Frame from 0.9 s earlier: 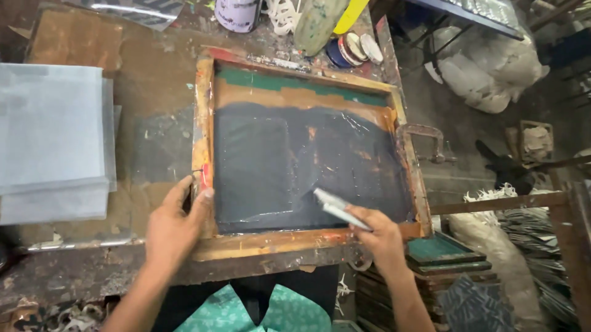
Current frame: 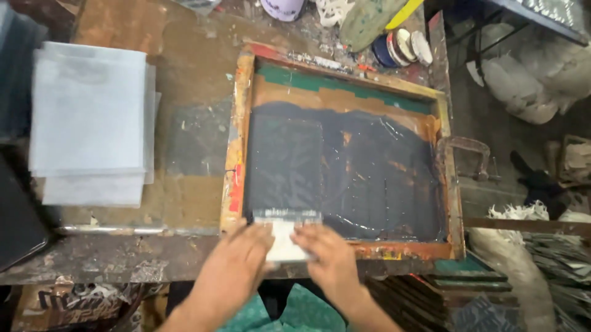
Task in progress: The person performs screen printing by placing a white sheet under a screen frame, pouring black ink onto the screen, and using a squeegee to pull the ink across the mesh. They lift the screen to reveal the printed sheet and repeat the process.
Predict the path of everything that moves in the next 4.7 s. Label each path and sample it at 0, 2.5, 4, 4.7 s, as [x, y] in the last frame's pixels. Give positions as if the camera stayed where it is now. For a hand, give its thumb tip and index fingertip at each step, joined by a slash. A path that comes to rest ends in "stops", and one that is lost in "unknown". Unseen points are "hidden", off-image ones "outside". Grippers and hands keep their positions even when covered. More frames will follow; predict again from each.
wooden screen printing frame: [342, 155] [474, 145] [346, 169] [344, 148]
flat squeegee: [287, 235] [559, 229] [327, 228] [289, 228]
translucent white sheet: [92, 109] [207, 153] hidden hidden
left hand: [269, 260]/[269, 233] [226, 204]/[230, 181] [243, 200]/[226, 180] [264, 249]/[269, 226]
right hand: [310, 252]/[294, 229] [520, 316]/[510, 310] [350, 243]/[342, 223] [314, 254]/[297, 228]

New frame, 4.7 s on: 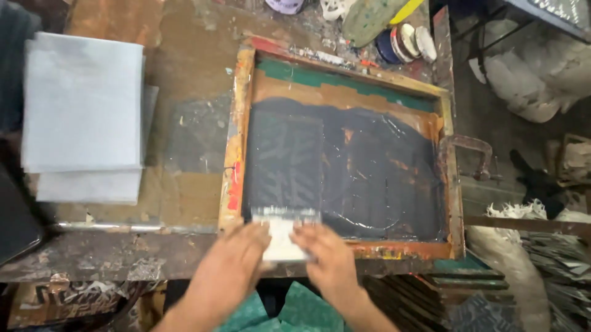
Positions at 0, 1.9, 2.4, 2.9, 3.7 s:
wooden screen printing frame: [342, 152] hidden [451, 145] [472, 162] [340, 172]
flat squeegee: [286, 234] hidden [531, 223] [549, 226] [318, 235]
translucent white sheet: [85, 101] [80, 118] [247, 174] [288, 167] hidden
left hand: [260, 256]/[265, 232] [160, 136]/[104, 90] [285, 233]/[278, 192] [324, 254]/[317, 203] [237, 198]/[222, 181]

